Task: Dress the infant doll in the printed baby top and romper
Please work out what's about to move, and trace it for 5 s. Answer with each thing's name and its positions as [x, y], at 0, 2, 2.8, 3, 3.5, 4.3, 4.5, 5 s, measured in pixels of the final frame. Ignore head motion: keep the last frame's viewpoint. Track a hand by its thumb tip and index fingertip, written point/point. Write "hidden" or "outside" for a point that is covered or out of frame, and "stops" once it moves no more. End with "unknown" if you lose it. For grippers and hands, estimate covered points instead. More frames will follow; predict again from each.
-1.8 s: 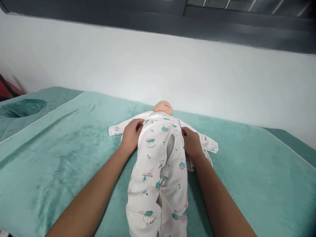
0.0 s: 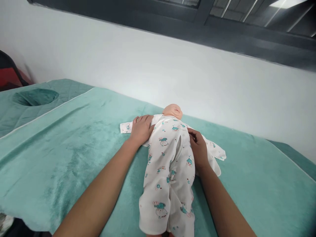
white printed long-sleeved baby top: [171, 121] [174, 123] [173, 128] [175, 129] [174, 131] [179, 142] [178, 144] [175, 144]
white printed romper trousers: [170, 166] [189, 172] [205, 229] outside stops
left hand: [153, 125]/[154, 118] [160, 161]/[167, 155] [149, 166]/[150, 171] [150, 173]/[149, 178] [132, 143]/[129, 141] [188, 169]/[182, 176] [175, 182]/[176, 186] [152, 172]/[155, 169]

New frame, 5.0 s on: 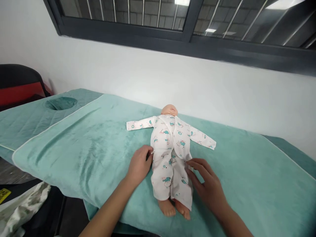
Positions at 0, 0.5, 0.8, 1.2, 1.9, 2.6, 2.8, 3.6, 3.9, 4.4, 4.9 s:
white printed romper trousers: [171, 171] [171, 169] [170, 168] [167, 169] [168, 178] [169, 175] [169, 176] [170, 179] stops
left hand: [151, 154]/[153, 152] [162, 216]/[165, 195] [156, 207]/[161, 193] [148, 204]/[151, 194] [147, 212]/[152, 213] [164, 208]/[172, 195] [171, 212]/[178, 199] [175, 216]/[183, 214] [178, 218]/[186, 216] [183, 220]/[192, 219] [164, 210]/[172, 200]
right hand: [189, 173]/[186, 166] [175, 206]/[169, 195] [169, 200]/[166, 189] [162, 196]/[157, 195] [166, 221]/[156, 213] [185, 211]/[183, 203] [189, 218]/[187, 214] [193, 236]/outside [191, 233]/[189, 235] [192, 232]/[190, 230] [200, 226]/[196, 213]

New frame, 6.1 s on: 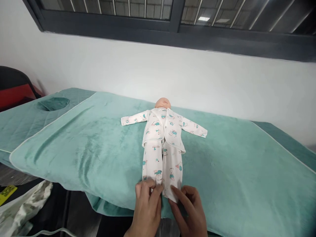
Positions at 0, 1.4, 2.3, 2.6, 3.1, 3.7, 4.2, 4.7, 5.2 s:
left hand: [154, 192]/[164, 186] [156, 191]/[163, 190] [163, 107]/[166, 107] [164, 107]/[165, 109] [165, 109]/[166, 110] [166, 106]/[167, 108] [166, 106]/[166, 106] [167, 109]/[166, 107] [165, 109]/[165, 105]
right hand: [175, 201]/[172, 188] [172, 180]/[163, 174] [167, 111]/[170, 114] [170, 107]/[170, 110] [169, 108]/[167, 110] [169, 107]/[168, 108] [167, 109]/[167, 107] [165, 111]/[165, 108] [164, 111]/[167, 107]

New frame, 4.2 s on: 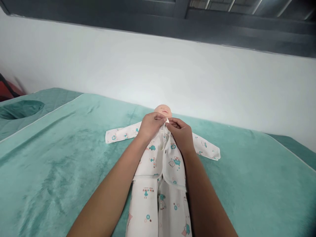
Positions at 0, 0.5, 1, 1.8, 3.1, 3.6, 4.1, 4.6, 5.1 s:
left hand: [167, 119]/[167, 119] [167, 123]/[166, 119] [164, 124]/[165, 117] [165, 122]/[163, 119] [157, 129]/[162, 129] [161, 135]/[162, 132] [164, 135]/[164, 137] stops
right hand: [167, 124]/[167, 120] [165, 126]/[165, 121] [164, 126]/[168, 120] [169, 125]/[167, 126] [163, 141]/[167, 142] [169, 135]/[171, 139] [170, 134]/[168, 136] stops

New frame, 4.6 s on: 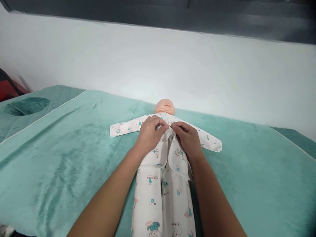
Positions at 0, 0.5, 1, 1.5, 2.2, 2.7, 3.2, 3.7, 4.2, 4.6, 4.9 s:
right hand: [173, 126]/[171, 127] [173, 126]/[170, 127] [173, 126]/[170, 127] [173, 127]/[170, 127] [169, 131]/[170, 127] stops

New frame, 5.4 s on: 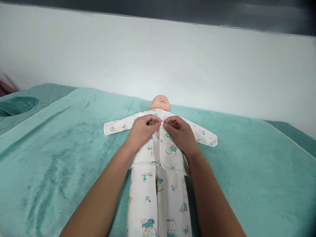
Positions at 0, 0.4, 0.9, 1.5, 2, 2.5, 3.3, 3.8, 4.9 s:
left hand: [161, 124]/[163, 124] [161, 124]/[164, 123] [162, 123]/[164, 122] [162, 123]/[163, 124] [158, 132]/[159, 134] [161, 140]/[160, 142] [163, 138]/[164, 140] [163, 137]/[162, 138] [164, 136]/[161, 135]
right hand: [165, 125]/[165, 123] [165, 125]/[165, 123] [165, 124]/[165, 124] [165, 124]/[165, 123] [157, 137]/[170, 143] [165, 141]/[172, 149] [165, 135]/[170, 145] [165, 134]/[172, 146] [164, 133]/[168, 144]

